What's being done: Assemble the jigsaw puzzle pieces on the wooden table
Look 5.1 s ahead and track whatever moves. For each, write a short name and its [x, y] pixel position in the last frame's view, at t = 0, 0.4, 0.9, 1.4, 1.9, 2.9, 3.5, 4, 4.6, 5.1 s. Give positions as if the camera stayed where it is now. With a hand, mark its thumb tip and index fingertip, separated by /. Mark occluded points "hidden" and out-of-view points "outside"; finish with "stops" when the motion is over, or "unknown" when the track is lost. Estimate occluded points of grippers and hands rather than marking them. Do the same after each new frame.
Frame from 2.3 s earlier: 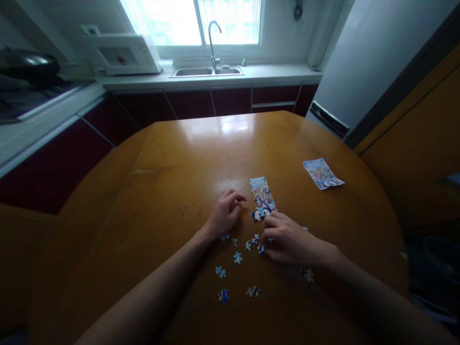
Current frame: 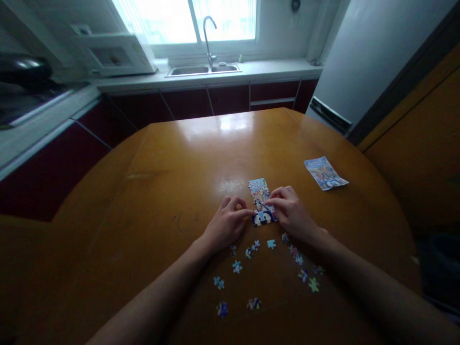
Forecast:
orange and navy patterned jigsaw piece: [254, 304] [254, 304] [254, 304] [254, 304] [255, 303] [262, 224] [254, 208] stops
left hand: [246, 217]/[257, 216] [240, 212]/[250, 214] [243, 215]/[255, 214] [244, 215]/[255, 214] [240, 211]/[251, 205] [238, 208]/[248, 204] [238, 209]/[247, 206] [243, 213]/[252, 210] [243, 214]/[253, 212] [244, 211]/[250, 209]
right hand: [274, 205]/[264, 207] [268, 212]/[255, 213] [268, 213]/[254, 215] [268, 213]/[255, 213] [263, 294]/[262, 295] [262, 229]/[263, 228] [256, 208]/[257, 208] [256, 208]/[255, 209] [263, 209]/[256, 214] [272, 196]/[264, 200]

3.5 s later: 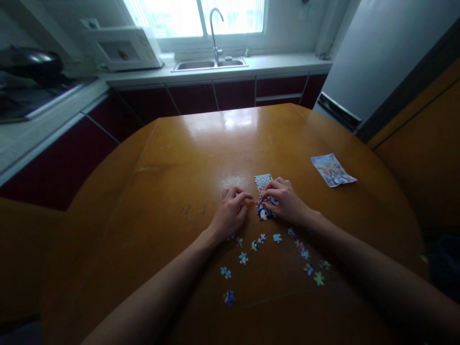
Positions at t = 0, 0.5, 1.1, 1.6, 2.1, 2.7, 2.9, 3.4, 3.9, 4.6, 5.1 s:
right hand: [262, 202]/[263, 203] [262, 202]/[260, 203] [268, 204]/[262, 208] [278, 191]/[270, 194] [281, 188]/[272, 188] [268, 202]/[261, 206] [268, 202]/[260, 205] [268, 201]/[261, 206] [269, 202]/[262, 206] [269, 203]/[262, 207] [301, 178]/[289, 179]

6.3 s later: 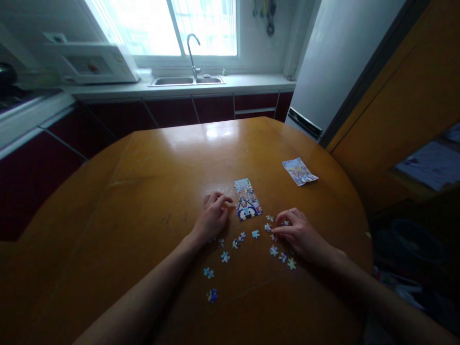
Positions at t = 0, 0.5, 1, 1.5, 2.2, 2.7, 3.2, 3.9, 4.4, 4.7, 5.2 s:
pink multicolored jigsaw piece: [274, 237] [272, 233] [239, 201] stops
right hand: [279, 232]/[272, 236] [273, 229]/[272, 231] [239, 201]/[239, 202] [238, 202]/[237, 203] [244, 202]/[235, 205] [246, 194]/[239, 198] [244, 199]/[237, 203] [251, 190]/[240, 193] [250, 192]/[241, 197] [244, 199]/[238, 204] [265, 183]/[258, 183]

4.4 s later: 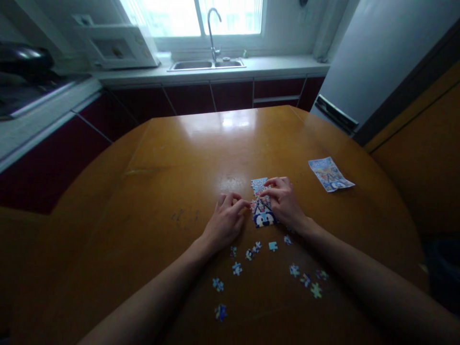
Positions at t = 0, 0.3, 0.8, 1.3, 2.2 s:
left hand: [238, 214]/[251, 208] [241, 214]/[254, 206] [233, 209]/[243, 199] [234, 210]/[244, 199] [231, 207]/[240, 196]
right hand: [270, 194]/[259, 198] [262, 202]/[254, 207] [288, 185]/[279, 185] [278, 200]/[274, 196] [290, 183]/[283, 180]

